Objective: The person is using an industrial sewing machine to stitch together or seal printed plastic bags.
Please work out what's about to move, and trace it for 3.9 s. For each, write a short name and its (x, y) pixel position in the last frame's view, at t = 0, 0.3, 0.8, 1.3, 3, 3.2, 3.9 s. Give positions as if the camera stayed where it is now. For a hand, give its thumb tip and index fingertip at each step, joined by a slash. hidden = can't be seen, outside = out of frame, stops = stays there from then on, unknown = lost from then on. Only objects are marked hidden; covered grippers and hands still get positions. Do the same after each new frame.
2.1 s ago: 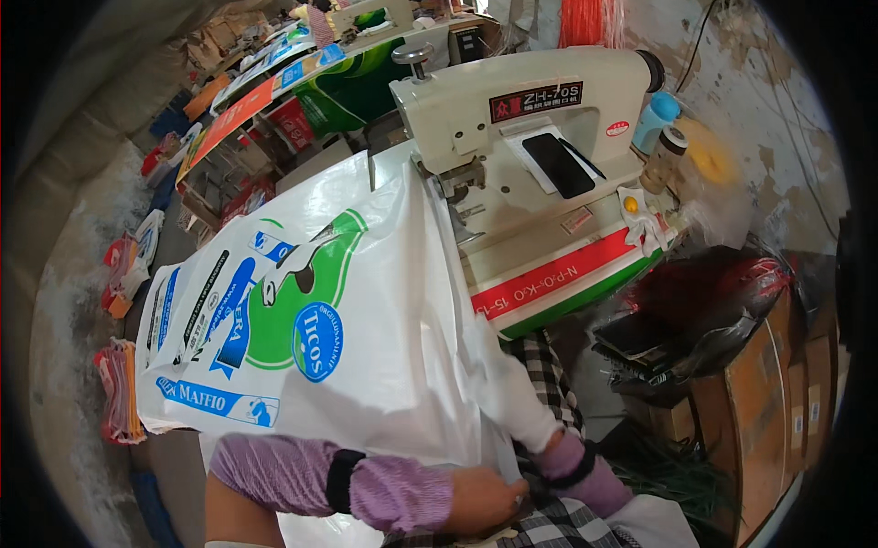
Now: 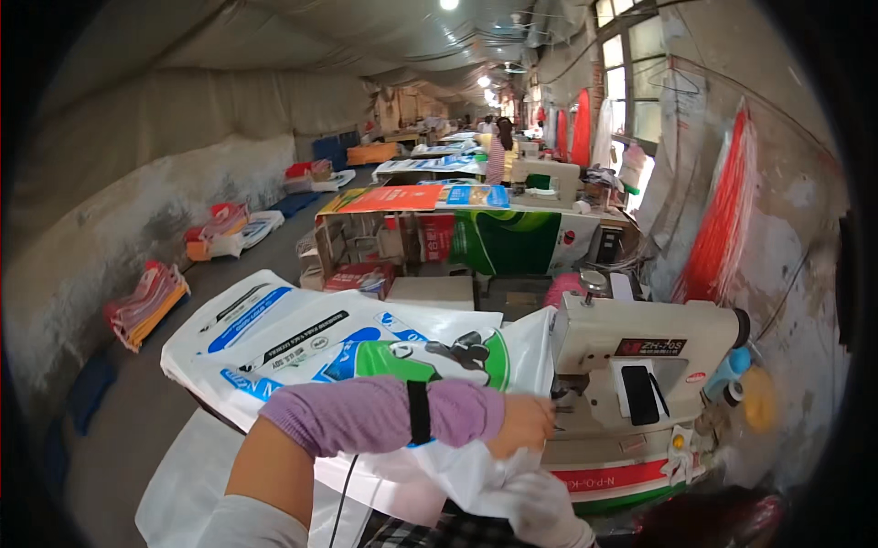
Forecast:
white woven plastic bag with cow print: (391, 370) (414, 374) (406, 403) (373, 395) (426, 431) (386, 414) (445, 418)
left hand: (514, 451)/(524, 448) (520, 524)/(523, 514) outside/(477, 546) outside outside (471, 503)/(462, 496) (450, 496)/(444, 486)
right hand: (510, 506)/(493, 500) outside outside (397, 490)/(398, 475) outside outside outside/(499, 547)

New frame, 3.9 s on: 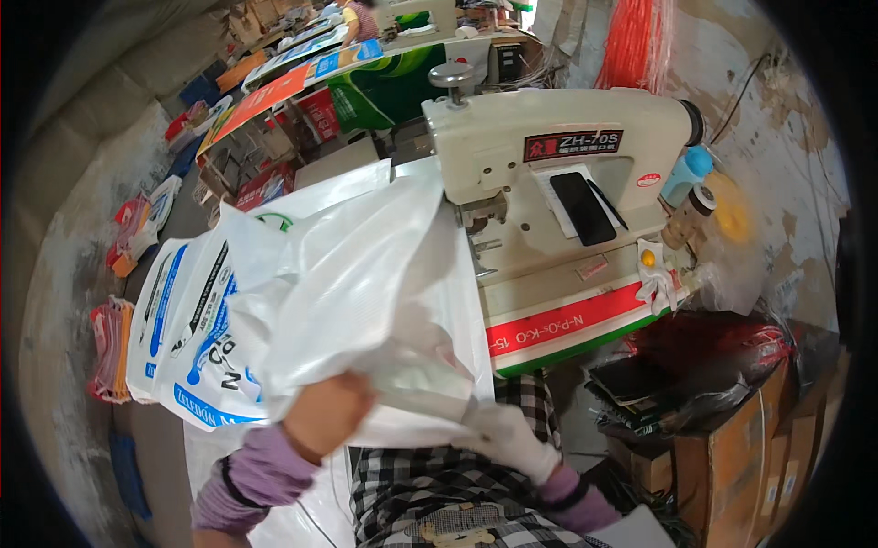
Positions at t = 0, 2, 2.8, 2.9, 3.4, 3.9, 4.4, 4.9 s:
white woven plastic bag with cow print: (336, 308) (192, 525) (203, 521) (215, 518) (249, 507) (266, 496) (219, 491) (219, 491)
left hand: (375, 400)/(365, 390) (58, 415)/(68, 401) outside outside outside outside (331, 435)/(322, 412) (379, 384)/(371, 359)
right hand: (459, 444)/(470, 433) outside (294, 429)/(278, 428) (319, 418)/(305, 416) (375, 399)/(352, 383) (358, 413)/(348, 397) (369, 459)/(359, 451) (473, 359)/(468, 348)

